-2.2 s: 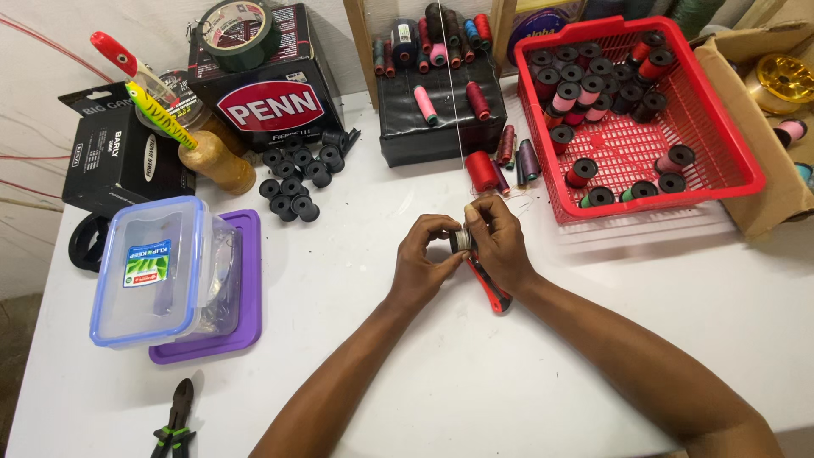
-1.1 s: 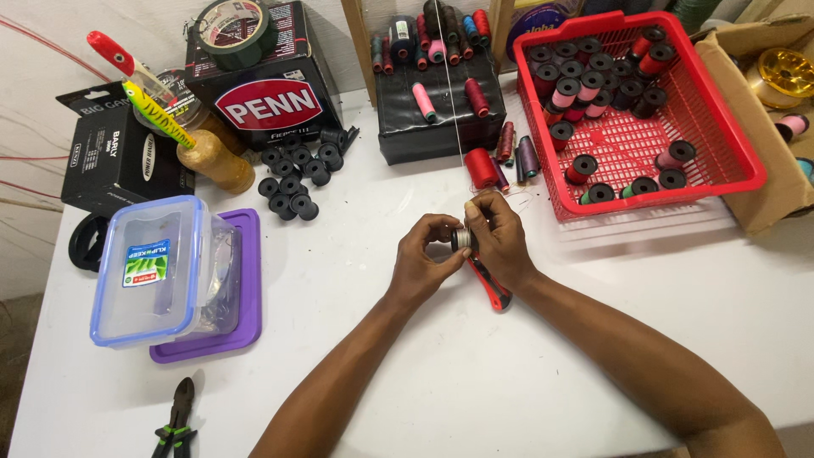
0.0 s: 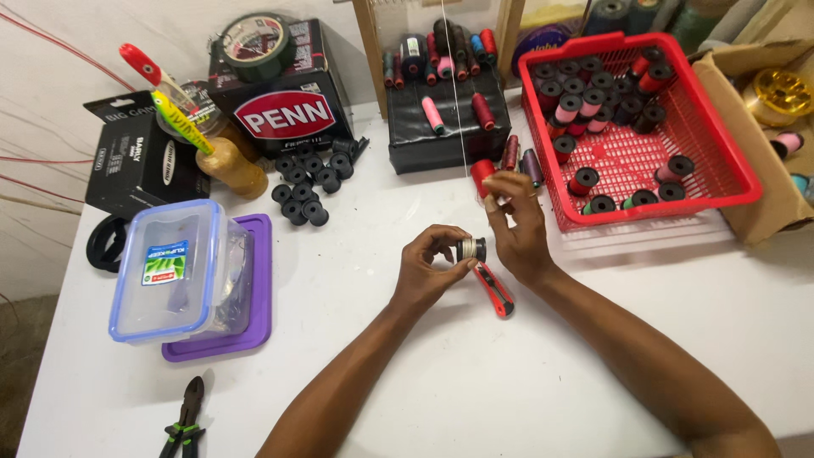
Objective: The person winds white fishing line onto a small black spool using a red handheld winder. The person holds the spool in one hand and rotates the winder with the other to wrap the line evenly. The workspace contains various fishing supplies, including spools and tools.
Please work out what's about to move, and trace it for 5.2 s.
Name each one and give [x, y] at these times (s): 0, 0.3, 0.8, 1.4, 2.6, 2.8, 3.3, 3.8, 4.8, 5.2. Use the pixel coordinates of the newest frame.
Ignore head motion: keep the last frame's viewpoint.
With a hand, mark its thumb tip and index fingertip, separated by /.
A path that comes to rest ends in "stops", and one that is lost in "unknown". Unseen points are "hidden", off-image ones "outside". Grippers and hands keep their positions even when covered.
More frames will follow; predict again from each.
small black spool with white line: [471, 249] [474, 257] [459, 247] [448, 231] [464, 251] [464, 252] [453, 238] [458, 243] [461, 250] [463, 252]
white fishing line: [458, 121] [457, 124] [453, 131] [459, 133] [451, 140] [453, 137] [467, 132] [476, 143] [465, 143] [463, 140]
left hand: [478, 261]/[460, 238] [480, 270]/[460, 247] [466, 259]/[449, 234] [454, 242]/[438, 223] [471, 262]/[457, 240] [471, 264]/[457, 241] [461, 249]/[446, 229] [464, 256]/[448, 234] [467, 262]/[453, 238] [470, 266]/[455, 242]
right hand: [491, 196]/[485, 181] [463, 215]/[457, 204] [459, 247]/[463, 246] [480, 304]/[476, 298] [471, 198]/[471, 198] [466, 202]/[466, 203] [460, 264]/[461, 268] [478, 254]/[481, 253] [464, 221]/[467, 221] [463, 225]/[464, 228]

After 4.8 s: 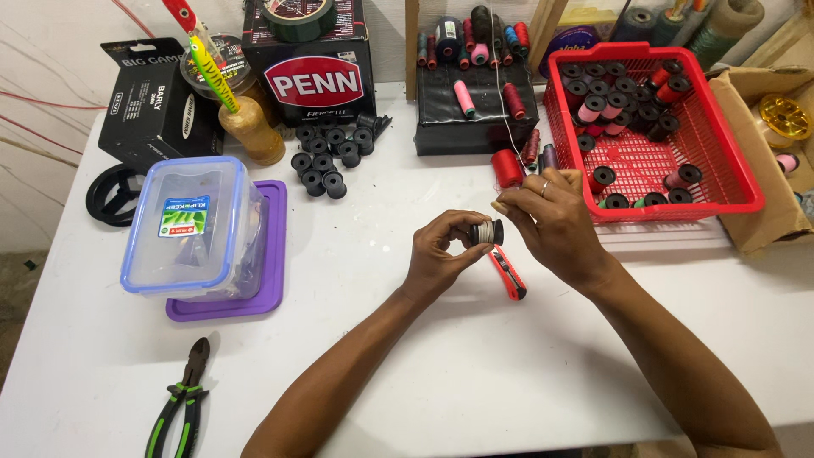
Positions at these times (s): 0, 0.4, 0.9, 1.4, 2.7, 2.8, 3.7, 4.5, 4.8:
small black spool with white line: [487, 233] [490, 235] [497, 241] [500, 246] [493, 243] stops
white fishing line: [507, 127] [502, 126] [516, 129] [506, 132] [508, 132] [507, 136] [512, 133] [533, 135] [519, 132]
left hand: [492, 245]/[481, 221] [496, 249]/[484, 224] [503, 255]/[492, 231] [506, 260]/[497, 236] [499, 256]/[488, 234] stops
right hand: [496, 204]/[499, 204] [492, 209]/[491, 212] [502, 217]/[498, 222] [503, 216]/[501, 219] [498, 219]/[502, 218] [496, 220]/[499, 219] [501, 223]/[503, 227] [512, 227]/[515, 225] [501, 203]/[506, 202]

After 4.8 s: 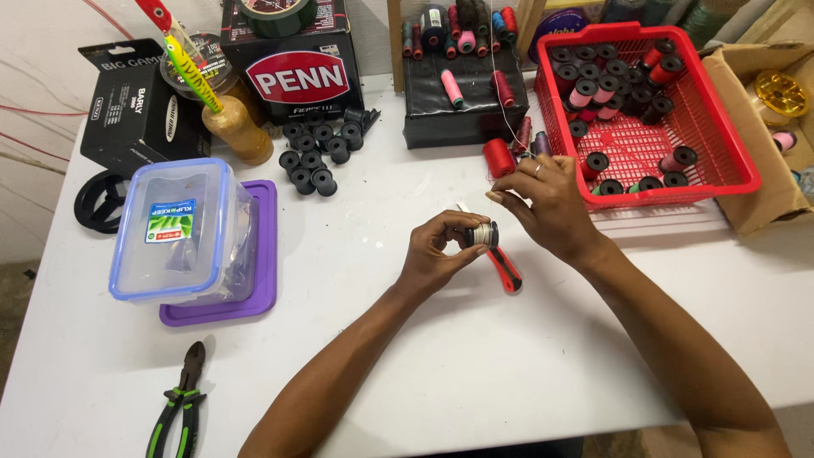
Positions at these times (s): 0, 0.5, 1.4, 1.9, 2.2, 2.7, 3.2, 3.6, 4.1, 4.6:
white fishing line: [506, 121] [511, 120] [495, 123] [511, 124] [519, 127] [501, 121] [507, 127] [527, 128] [502, 124] [504, 128]
right hand: [491, 194]/[496, 192] [484, 247]/[487, 248] [478, 195]/[483, 193] [488, 247]/[485, 246] [501, 262]/[502, 258] [483, 185]/[489, 181] [485, 250]/[485, 248] [506, 247]/[509, 244] [482, 198]/[487, 198] [487, 256]/[487, 256]

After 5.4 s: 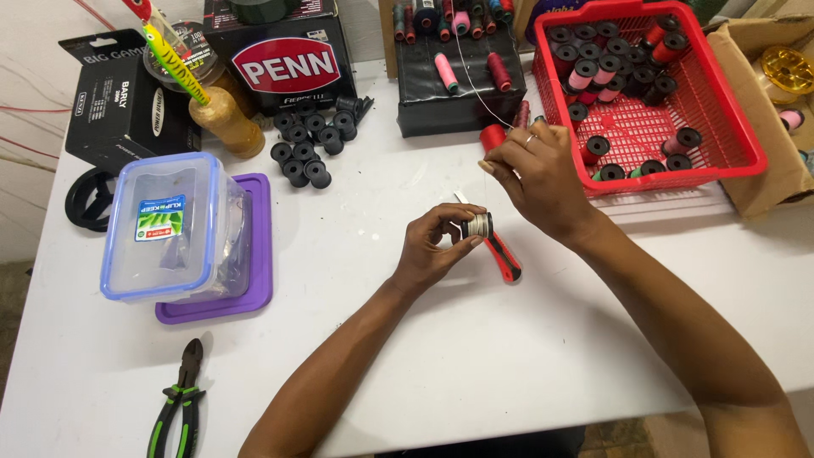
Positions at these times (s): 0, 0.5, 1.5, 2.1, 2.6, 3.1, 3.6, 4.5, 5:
white fishing line: [488, 109] [488, 116] [516, 120] [485, 119] [509, 117] [531, 117] [499, 105] [518, 121] [535, 120]
right hand: [483, 161]/[491, 162] [479, 201]/[484, 202] [502, 206]/[503, 207] [479, 192]/[483, 193] [488, 254]/[490, 254] [507, 215]/[514, 216] [486, 153]/[495, 153] [494, 261]/[494, 260] [502, 192]/[511, 191]

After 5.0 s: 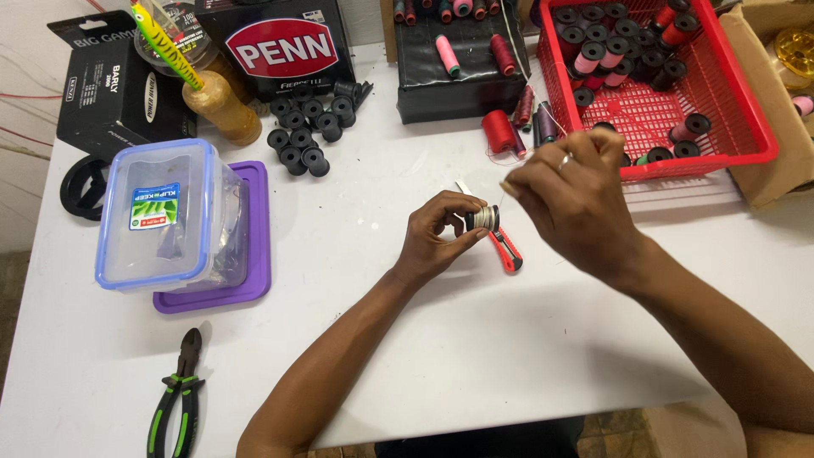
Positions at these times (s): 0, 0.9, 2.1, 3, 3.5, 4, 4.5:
white fishing line: [539, 104] [511, 100] [509, 89] [516, 105] [528, 104] [501, 98] [501, 104]
right hand: [504, 180]/[513, 179] [486, 216]/[491, 218] [482, 135]/[495, 134] [492, 248]/[493, 246] [499, 189]/[506, 187] [479, 146]/[490, 141] [482, 224]/[485, 221]

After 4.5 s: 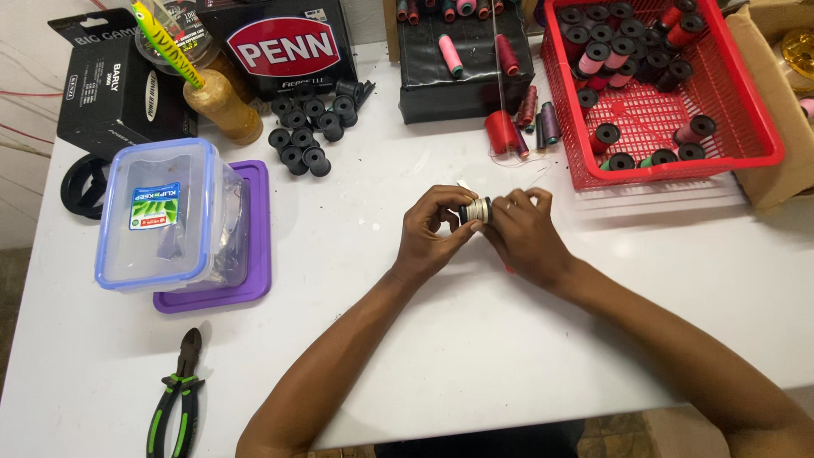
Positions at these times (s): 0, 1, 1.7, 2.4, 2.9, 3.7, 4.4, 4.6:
small black spool with white line: [476, 211] [486, 217] [482, 211] [486, 214] [488, 217] [489, 215] [493, 219] [495, 221]
white fishing line: [504, 104] [517, 96] [513, 105] [537, 107] [505, 94] [498, 106] [532, 109] [519, 107]
left hand: [481, 221]/[469, 203] [488, 229]/[482, 214] [485, 224]/[478, 211] [487, 225]/[481, 213] [486, 227]/[482, 218] [484, 224]/[484, 226] [488, 228]/[490, 231] [490, 229]/[491, 231]
right hand: [484, 225]/[486, 222] [494, 147]/[503, 145] [493, 219]/[499, 219] [518, 214]/[524, 211] [493, 123]/[505, 133] [491, 232]/[494, 232] [515, 212]/[522, 209] [507, 175]/[514, 175]

